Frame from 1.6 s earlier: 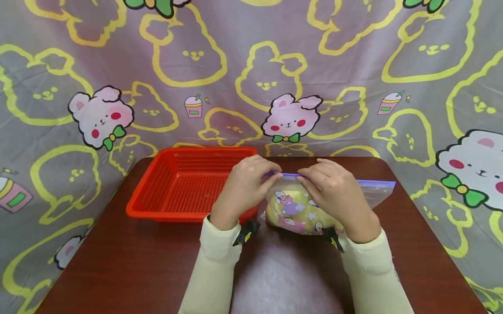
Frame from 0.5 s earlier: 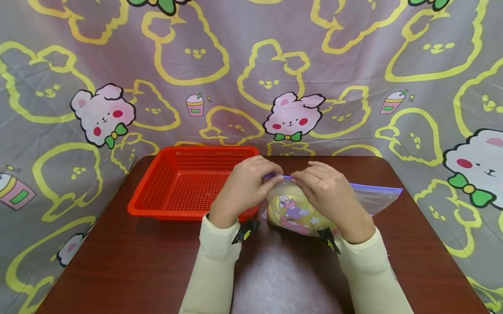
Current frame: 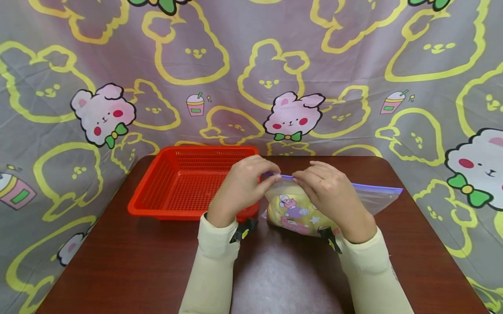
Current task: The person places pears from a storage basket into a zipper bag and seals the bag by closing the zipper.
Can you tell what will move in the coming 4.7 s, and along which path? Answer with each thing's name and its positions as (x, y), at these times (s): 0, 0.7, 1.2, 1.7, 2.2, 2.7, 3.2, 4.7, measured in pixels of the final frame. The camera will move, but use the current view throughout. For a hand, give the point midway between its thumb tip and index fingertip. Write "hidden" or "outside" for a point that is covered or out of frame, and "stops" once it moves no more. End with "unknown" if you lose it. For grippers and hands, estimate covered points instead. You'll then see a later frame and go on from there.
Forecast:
right hand: (294, 181) (296, 182) (297, 181) (304, 182) (341, 187) (379, 189) (379, 202) (384, 179)

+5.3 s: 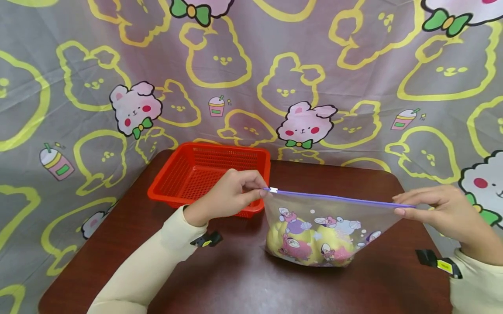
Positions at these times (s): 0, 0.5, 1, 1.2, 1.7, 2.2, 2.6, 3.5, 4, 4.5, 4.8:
clear printed zipper bag of pears: (322, 229) (329, 245) (325, 233) (324, 229) (322, 225) (320, 220) (318, 219) (316, 217) (316, 215) (314, 216) (311, 213)
left hand: (267, 195) (266, 205) (270, 188) (270, 183) (271, 174) (273, 168) (274, 167) (272, 166) (274, 168) (290, 182) (306, 204)
right hand: (398, 211) (405, 225) (391, 204) (386, 197) (378, 185) (372, 180) (365, 178) (352, 173) (348, 177) (355, 174) (353, 181)

